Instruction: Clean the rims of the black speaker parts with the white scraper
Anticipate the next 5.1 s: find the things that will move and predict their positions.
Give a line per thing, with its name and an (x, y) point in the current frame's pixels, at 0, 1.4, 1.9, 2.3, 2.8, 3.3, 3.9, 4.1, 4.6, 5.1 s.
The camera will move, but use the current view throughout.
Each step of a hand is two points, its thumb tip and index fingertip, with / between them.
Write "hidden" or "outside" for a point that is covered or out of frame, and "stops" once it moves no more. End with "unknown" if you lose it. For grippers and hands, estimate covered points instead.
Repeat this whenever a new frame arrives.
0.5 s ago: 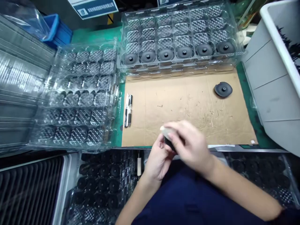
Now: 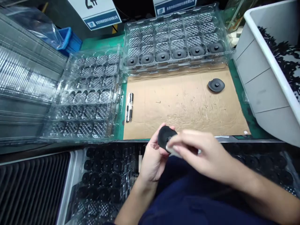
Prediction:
black oval speaker part: (168, 139) hidden (165, 129) (166, 137) (164, 136) (163, 140) (164, 139) (164, 140) (160, 146) (156, 139)
white wedge-shaped scraper: (172, 150) hidden hidden (161, 126) (173, 143) (155, 133) (182, 118) (181, 119) (178, 122) (176, 125)
right hand: (171, 146)/(162, 146) (175, 131)/(162, 132) (182, 134)/(178, 133) (172, 127)/(164, 121) (176, 142)/(167, 141) (168, 133)/(159, 134) (184, 124)/(178, 119) (168, 133)/(157, 132) (160, 134)/(151, 135) (176, 127)/(173, 124)

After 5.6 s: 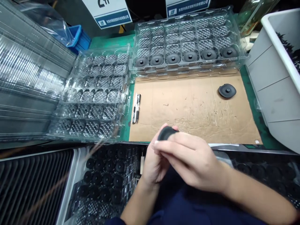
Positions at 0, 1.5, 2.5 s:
black oval speaker part: (166, 136) (180, 149) (164, 91)
white wedge-shaped scraper: (157, 144) (190, 124) (190, 124)
left hand: (169, 138)/(168, 125) (188, 161)/(168, 138) (153, 96)/(155, 94)
right hand: (173, 151)/(158, 145) (196, 150)/(194, 136) (182, 89)/(180, 92)

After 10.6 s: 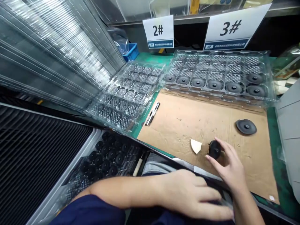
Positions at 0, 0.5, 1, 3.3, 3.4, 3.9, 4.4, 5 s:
black oval speaker part: (215, 149) (205, 174) (176, 141) hidden (194, 154) (179, 138) (180, 143) (185, 142)
white wedge-shaped scraper: (196, 146) (196, 146) hidden (181, 155) (197, 138) (200, 151) (179, 138) (187, 150)
left hand: (213, 217)/(227, 220) (202, 183)/(221, 170) (172, 142)/(175, 133) unknown
right hand: (208, 156)/(214, 140) (213, 171)/(193, 160) (192, 149)/(189, 143) (201, 156)/(187, 151) (204, 143)/(195, 138) (202, 150)/(200, 145) (183, 141)/(177, 137) (189, 148)/(181, 143)

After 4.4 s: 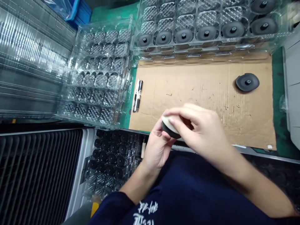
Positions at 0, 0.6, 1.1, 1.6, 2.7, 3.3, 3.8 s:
black oval speaker part: (171, 129) (176, 127) (176, 129) (176, 131) (176, 131) (184, 136) (184, 147)
white wedge-shaped scraper: (169, 124) (179, 138) (181, 142) (189, 135) (171, 117) (193, 133) (169, 132)
left hand: (171, 131)/(168, 116) (181, 137)/(174, 114) (178, 135)/(172, 113) (175, 136)/(171, 113) (180, 136)/(175, 117) (179, 153)/(179, 117) (181, 144)/(186, 129)
right hand: (174, 127)/(165, 124) (182, 135)/(170, 133) (196, 145)/(184, 136) (193, 140)/(183, 135) (186, 124)/(175, 117) (199, 139)/(190, 133) (192, 136)/(176, 135)

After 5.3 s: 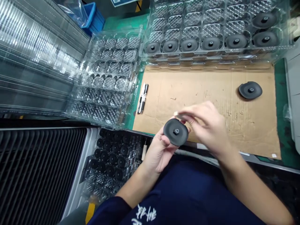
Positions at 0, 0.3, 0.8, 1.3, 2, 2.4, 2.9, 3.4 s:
black oval speaker part: (176, 132) (170, 128) (166, 131) (176, 147) (169, 162) (181, 182) (184, 178) (191, 170)
white wedge-shaped scraper: (179, 116) (192, 130) (200, 124) (205, 123) stops
left hand: (165, 135)/(173, 121) (163, 130)/(169, 116) (158, 137)/(165, 119) (185, 163)/(164, 130) (180, 177)/(153, 135) (190, 205)/(176, 137) (193, 202)/(172, 136) (196, 187)/(181, 140)
right hand: (186, 121)/(179, 119) (195, 126)/(192, 124) (199, 124)/(195, 122) (195, 138)/(190, 129) (187, 163)/(181, 155) (190, 191)/(182, 172) (195, 189)/(198, 181) (219, 177)/(213, 177)

